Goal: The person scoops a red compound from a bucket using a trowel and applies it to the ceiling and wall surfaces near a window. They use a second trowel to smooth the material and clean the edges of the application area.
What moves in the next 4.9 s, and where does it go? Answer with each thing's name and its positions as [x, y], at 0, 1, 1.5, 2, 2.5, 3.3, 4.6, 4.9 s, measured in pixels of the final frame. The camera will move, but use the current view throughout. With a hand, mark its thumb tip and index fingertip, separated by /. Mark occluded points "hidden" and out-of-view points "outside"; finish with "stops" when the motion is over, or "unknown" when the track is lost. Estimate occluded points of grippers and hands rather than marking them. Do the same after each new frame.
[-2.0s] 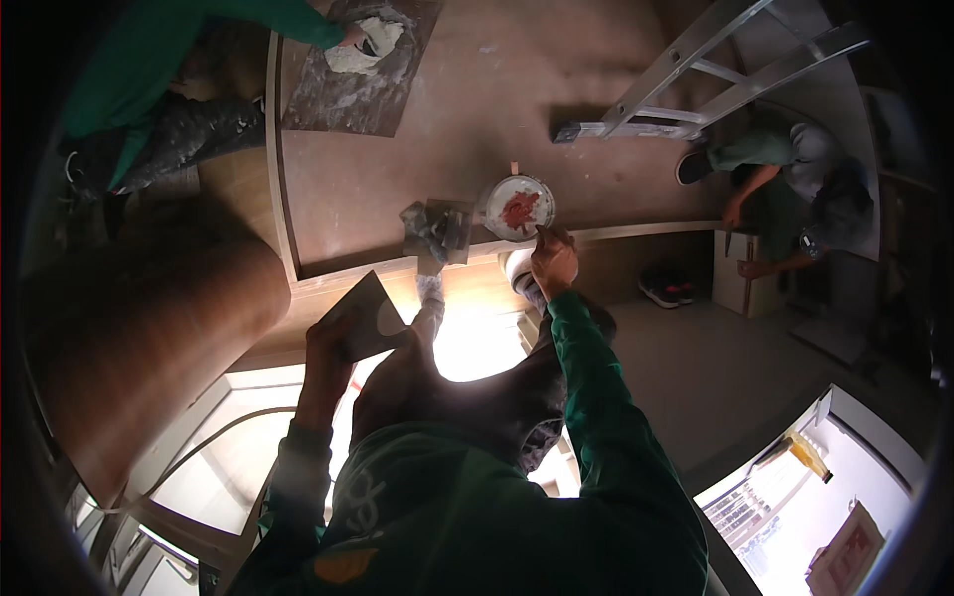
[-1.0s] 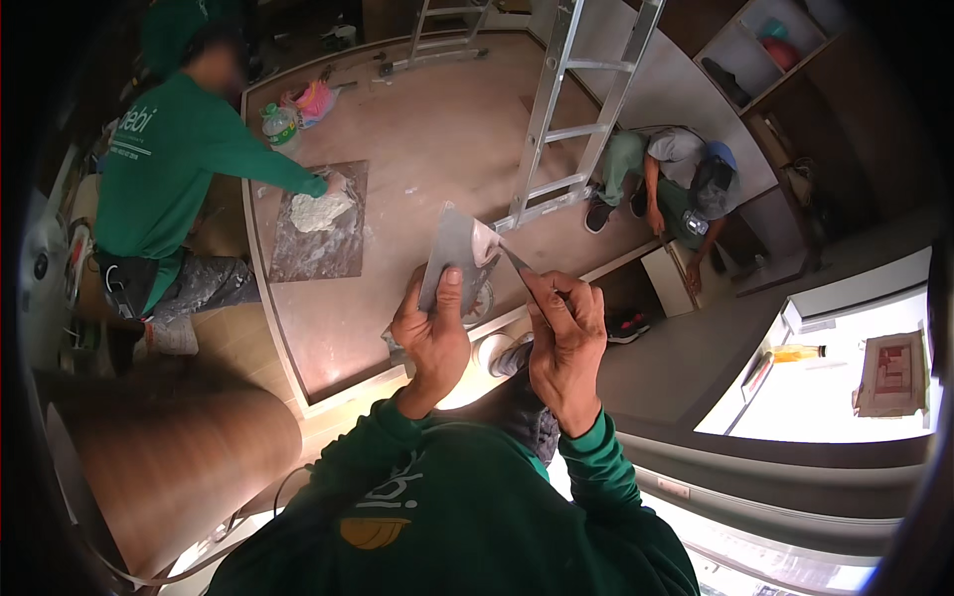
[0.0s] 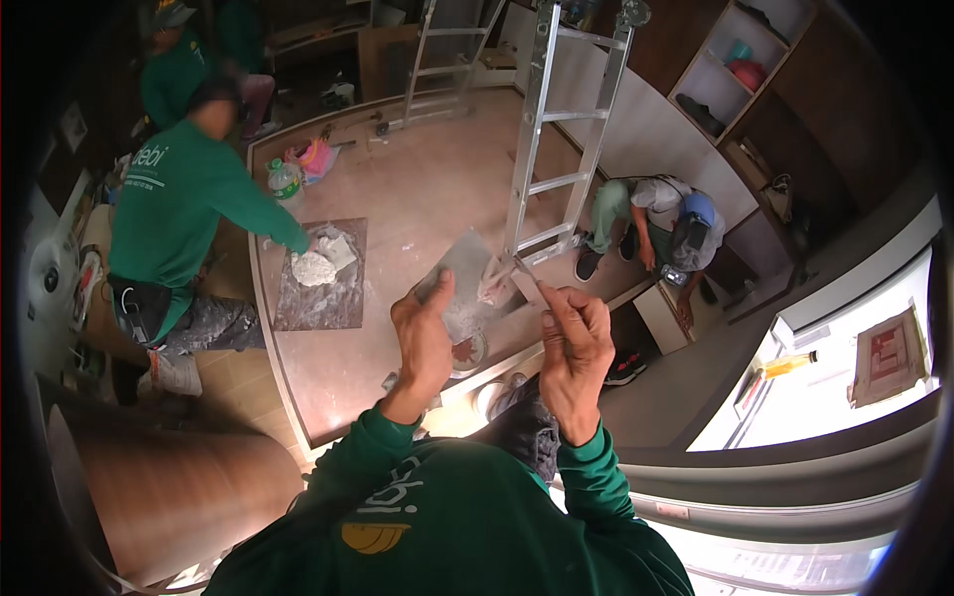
flat steel scraper blade: [464, 286] [453, 283] [410, 310] [434, 309] [439, 290] [458, 287] [472, 297] [496, 299]
flat steel scraper blade: [534, 285] [496, 300] [448, 299] [501, 317] [483, 322] [501, 303] [550, 313] [568, 299]
left hand: [456, 275]/[467, 269] [451, 297]/[453, 294] [403, 289]/[415, 290] [413, 281]/[436, 274] [415, 307]/[425, 294] [445, 303]/[447, 291] [444, 270]/[468, 266] [464, 274]/[489, 277]
right hand: [541, 320]/[538, 288] [515, 287]/[515, 282] [473, 331]/[458, 313] [521, 353]/[488, 322] [498, 353]/[486, 321] [504, 337]/[498, 308] [565, 340]/[559, 318] [591, 318]/[586, 284]

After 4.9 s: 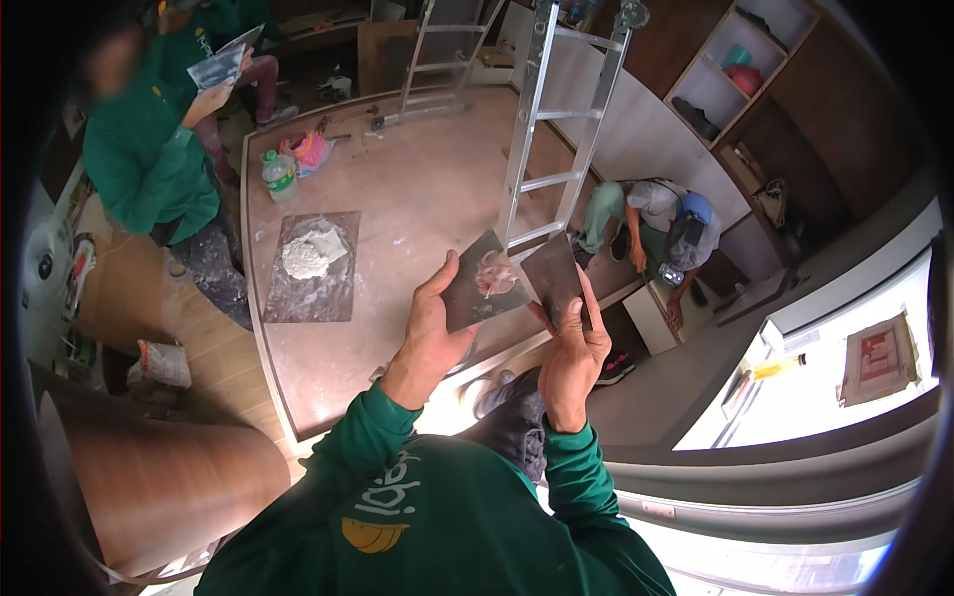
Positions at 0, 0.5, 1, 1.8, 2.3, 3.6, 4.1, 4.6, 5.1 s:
flat steel scraper blade: [483, 282] [477, 276] [503, 278] [494, 238] [570, 176] [718, 136] [744, 96] [789, 100] [805, 134]
flat steel scraper blade: [555, 279] [514, 335] [543, 308] [549, 312] [652, 241] [762, 173] [760, 98] [802, 111] [829, 122]
left hand: [451, 254]/[477, 259] [463, 249]/[472, 252] [500, 299]/[506, 283] [479, 214]/[493, 213] [560, 140]/[567, 148] [711, 117]/[707, 127] [734, 87]/[737, 94] [780, 93]/[785, 100] [803, 125]/[809, 137]
right hand: [577, 297]/[573, 266] [518, 347]/[511, 327] [562, 301]/[564, 294] [554, 330]/[546, 300] [662, 253]/[652, 242] [758, 184]/[764, 165] [760, 108]/[764, 93] [800, 117]/[806, 107] [827, 125]/[832, 118]

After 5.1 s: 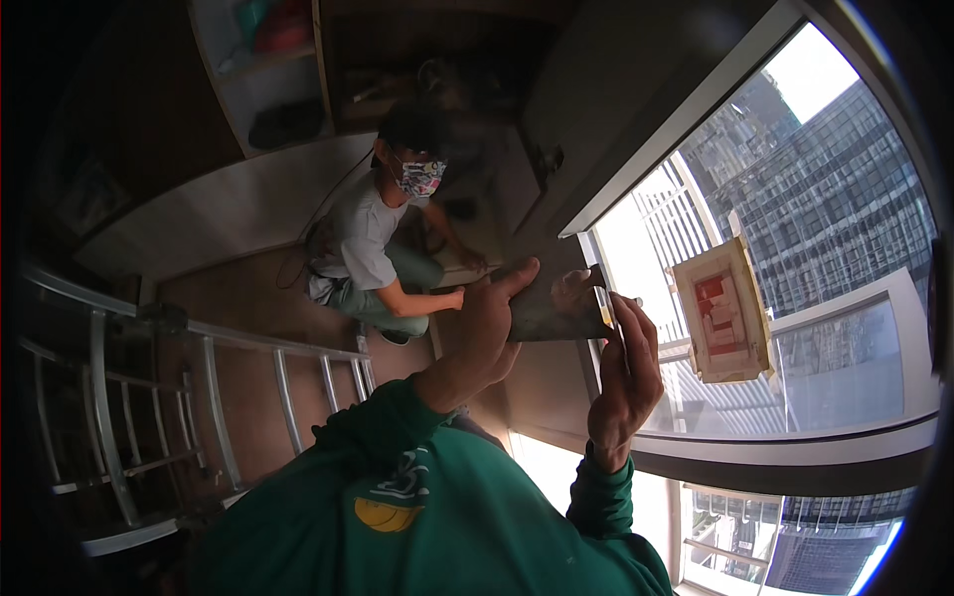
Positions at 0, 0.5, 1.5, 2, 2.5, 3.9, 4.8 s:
flat steel scraper blade: [552, 302] [560, 238] [479, 185] [330, 315] [327, 325] hidden hidden
flat steel scraper blade: [607, 305] [644, 312] [581, 295] [614, 192] [721, 31] hidden hidden
left hand: [529, 261]/[547, 261] [551, 198]/[568, 198] [457, 180]/[461, 182] [311, 299]/[318, 299] [282, 307]/[287, 293] [257, 292]/[263, 282] [289, 304]/[292, 297]
right hand: [610, 343]/[613, 298] [631, 335]/[638, 308] [595, 330]/[588, 289] [678, 224]/[638, 173] [746, 66]/[735, 25] unknown

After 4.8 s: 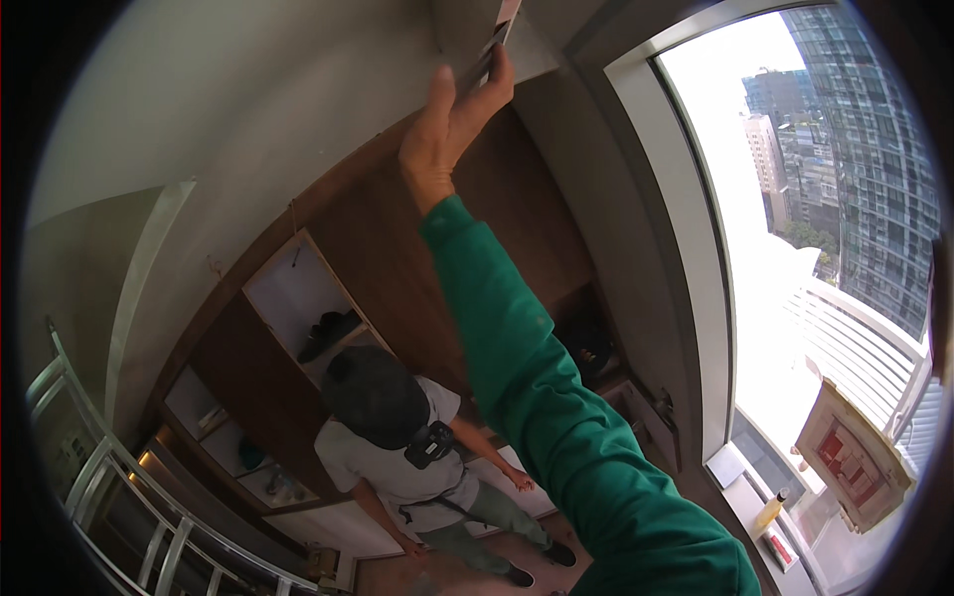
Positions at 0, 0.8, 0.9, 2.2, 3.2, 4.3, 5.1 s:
flat steel scraper blade: hidden hidden hidden hidden [446, 410] [345, 530] hidden
flat steel scraper blade: [484, 58] [485, 72] [483, 74] [541, 155] [528, 418] [554, 308] [486, 122]
left hand: outside outside outside [409, 591]/[420, 585] [421, 393]/[431, 386] [320, 532]/[312, 521] outside
right hand: [442, 73]/[501, 52] [448, 86]/[500, 62] [447, 84]/[500, 62] [601, 165]/[552, 125] [540, 434]/[516, 406] [558, 329]/[546, 282] [479, 146]/[490, 120]

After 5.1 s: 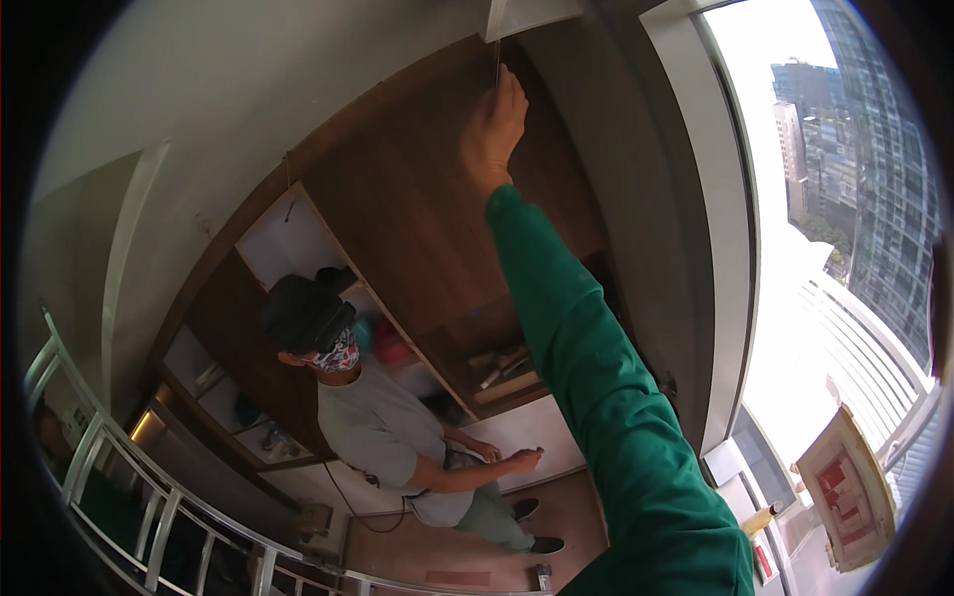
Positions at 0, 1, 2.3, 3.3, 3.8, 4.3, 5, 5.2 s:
flat steel scraper blade: hidden hidden hidden hidden [355, 571] [452, 406] [392, 460] [392, 457]
flat steel scraper blade: [498, 67] [488, 48] [490, 46] [485, 63] [504, 266] [506, 391] [457, 473] [460, 486]
left hand: outside outside outside outside [326, 558]/[324, 544] [425, 393]/[438, 389] [380, 455]/[397, 453] [380, 460]/[397, 457]
right hand: [488, 94]/[503, 65] [464, 72]/[492, 47] [467, 77]/[496, 53] [488, 56]/[486, 51] [534, 259]/[527, 246] [516, 402]/[500, 377] [507, 505]/[445, 476] [498, 523]/[441, 499]

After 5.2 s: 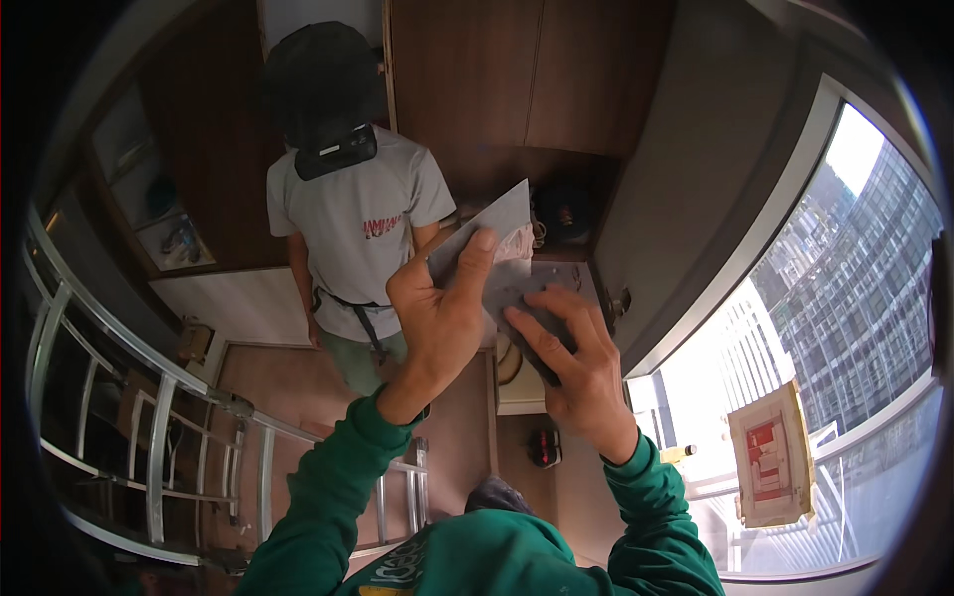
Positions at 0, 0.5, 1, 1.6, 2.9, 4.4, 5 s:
flat steel scraper blade: [487, 238] [322, 392] hidden hidden hidden hidden hidden
flat steel scraper blade: [534, 305] [742, 136] [757, 3] outside outside [697, 1] [794, 27]
left hand: [476, 236]/[483, 243] [274, 380]/[283, 353] [230, 450]/[245, 433] [234, 462]/[246, 450] [245, 486]/[254, 496] [246, 482]/[252, 457] [296, 427]/[304, 406]
right hand: [557, 362]/[514, 316] [763, 173]/[749, 128] outside/[767, 6] outside/[777, 2] outside [713, 8]/outside [830, 75]/[817, 38]

